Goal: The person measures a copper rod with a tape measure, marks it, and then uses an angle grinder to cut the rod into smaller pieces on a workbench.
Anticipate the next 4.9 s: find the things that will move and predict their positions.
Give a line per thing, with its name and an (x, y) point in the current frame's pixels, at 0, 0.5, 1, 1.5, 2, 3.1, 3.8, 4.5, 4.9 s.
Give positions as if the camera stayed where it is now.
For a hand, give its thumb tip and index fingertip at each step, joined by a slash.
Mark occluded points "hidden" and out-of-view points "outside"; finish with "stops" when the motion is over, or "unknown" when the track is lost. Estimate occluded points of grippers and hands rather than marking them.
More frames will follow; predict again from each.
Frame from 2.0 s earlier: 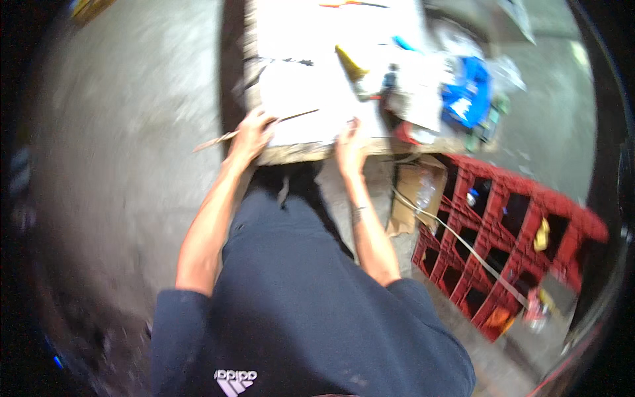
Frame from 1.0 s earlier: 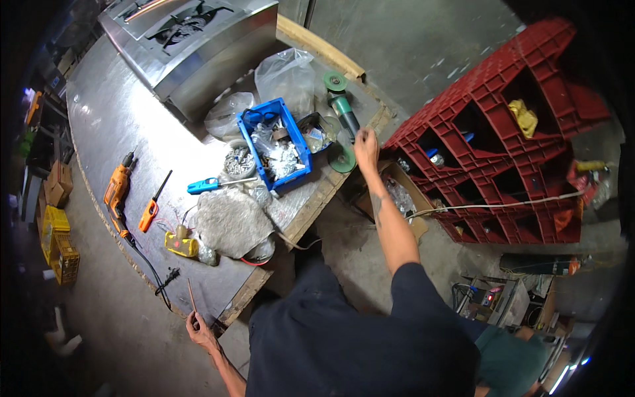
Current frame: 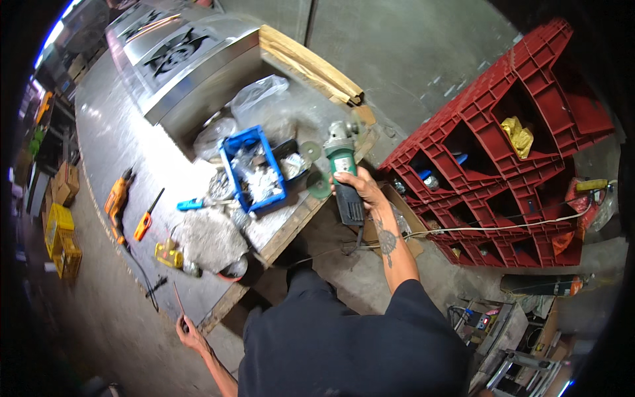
long copper rod: (184, 318) (182, 345) (186, 360) (157, 333) (170, 323) (283, 282) (265, 279) (289, 246) (335, 158)
green angle grinder: (344, 174) (326, 303) (291, 344) (259, 369) (315, 391) (515, 232) (516, 116) (457, 95) (396, 72)
left hand: (184, 316)/(182, 315) (180, 341)/(177, 338) (184, 357)/(182, 354) (158, 334)/(157, 330) (171, 326)/(171, 320) (288, 278)/(284, 273) (264, 275)/(260, 270) (293, 241)/(288, 235) (340, 150)/(336, 145)
right hand: (339, 174)/(336, 173) (347, 297)/(312, 280) (300, 337)/(274, 318) (270, 368)/(255, 355) (329, 389)/(317, 371) (516, 220)/(515, 206) (505, 102)/(538, 83) (445, 98)/(469, 74) (387, 72)/(395, 54)

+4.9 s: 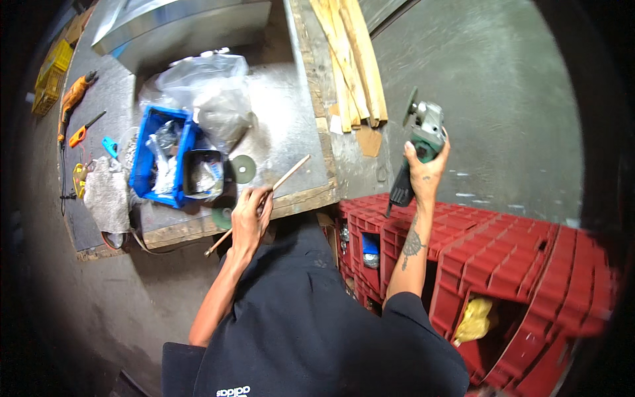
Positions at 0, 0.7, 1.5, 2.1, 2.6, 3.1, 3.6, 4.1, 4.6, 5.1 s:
long copper rod: (258, 203) (305, 140) (307, 133) (307, 133) (303, 121) stops
green angle grinder: (419, 154) (380, 150) (381, 153) (388, 141) (389, 151) (388, 154) (387, 151) (384, 145) (396, 141) (386, 140)
left hand: (269, 199)/(268, 190) (317, 132)/(316, 121) (345, 141)/(338, 136) (376, 155)/(362, 166) (299, 135)/(303, 122) (302, 127)/(301, 119) (301, 128)/(299, 120) (391, 159)/(370, 157) (411, 165)/(383, 163) (310, 124)/(304, 112)
right hand: (407, 145)/(439, 130) (371, 148)/(377, 137) (376, 148)/(375, 142) (393, 124)/(380, 129) (395, 132)/(382, 142) (393, 135)/(382, 143) (392, 133)/(380, 141) (394, 126)/(372, 139) (409, 125)/(390, 135) (398, 117)/(377, 129)

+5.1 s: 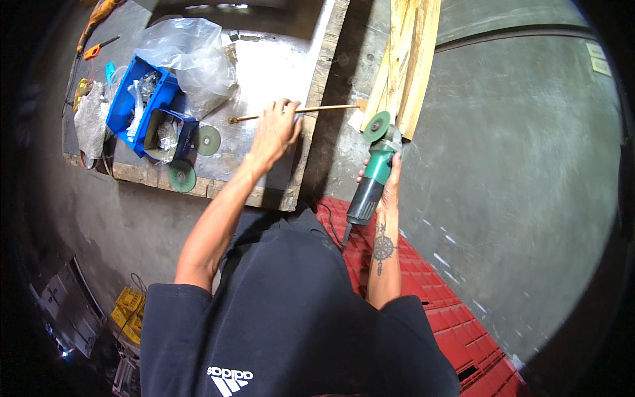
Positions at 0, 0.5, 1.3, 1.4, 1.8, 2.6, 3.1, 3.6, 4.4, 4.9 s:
green angle grinder: (376, 173) (372, 176) (367, 167) (364, 167) (354, 163) (400, 172) (392, 172) (364, 159) (352, 159) (364, 168)
right hand: (401, 155)/(374, 155) (396, 161)/(370, 158) (389, 152)/(365, 152) (386, 150)/(363, 151) (372, 146)/(355, 145) (430, 163)/(399, 152) (425, 162)/(391, 155) (382, 136)/(362, 141) (371, 136)/(353, 143) (386, 148)/(363, 153)

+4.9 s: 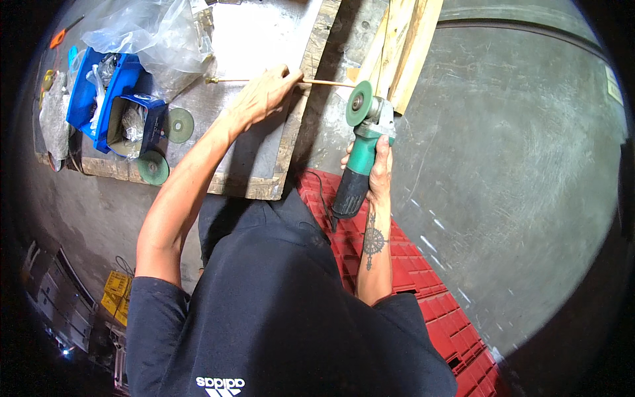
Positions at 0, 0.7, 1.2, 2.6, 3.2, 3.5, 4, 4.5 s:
green angle grinder: (361, 157) (345, 140) (348, 134) (361, 124) stops
right hand: (389, 137)/(359, 137) (368, 116)/(342, 121) (369, 109)/(344, 115) (374, 98)/(351, 105) (373, 93)/(352, 99) stops

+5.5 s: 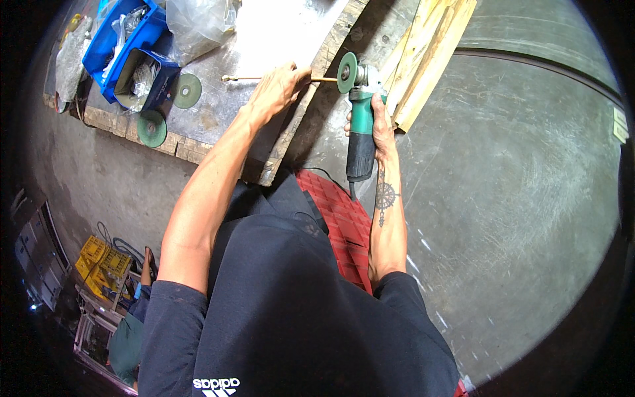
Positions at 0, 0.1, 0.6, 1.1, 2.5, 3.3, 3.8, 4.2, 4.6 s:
green angle grinder: (362, 120) (362, 120) (362, 120) (361, 121) (361, 123) (361, 123) (361, 124) (373, 127) (384, 143)
right hand: (379, 95)/(358, 100) (380, 96)/(358, 100) (379, 96)/(357, 102) (378, 96)/(358, 101) (377, 99)/(357, 103) (376, 101)/(357, 105) (377, 102)/(357, 107) (397, 106)/(368, 108) (413, 130)/(378, 124)

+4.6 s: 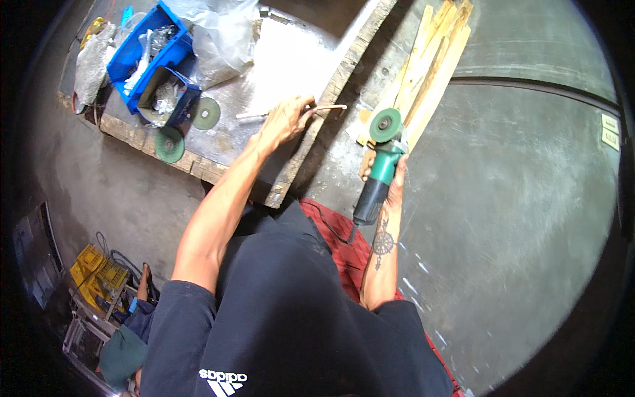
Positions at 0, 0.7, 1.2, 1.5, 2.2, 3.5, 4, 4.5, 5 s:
long copper rod: (294, 111) (200, 150) (170, 175) (163, 173) (158, 174) (157, 178) (147, 181) (153, 178) (143, 176)
green angle grinder: (382, 170) (333, 147) (301, 113) (287, 108) (277, 115) (246, 130) stops
short copper rod piece: hidden hidden hidden hidden hidden (203, 148) (210, 129) (225, 123) (234, 132)
left hand: (308, 111)/(309, 105) (213, 137)/(212, 135) (173, 165)/(175, 165) (165, 162)/(168, 162) (165, 156)/(167, 154) (158, 168)/(165, 166) (148, 171)/(150, 164) (151, 164)/(154, 156) (141, 162)/(146, 156)
right hand: (408, 157)/(377, 152) (326, 129)/(346, 114) (328, 95)/(282, 96) (308, 96)/(273, 105) (268, 123)/(294, 126) (200, 145)/(201, 154) (205, 131)/(213, 133) (217, 131)/(232, 123) (260, 127)/(284, 126)

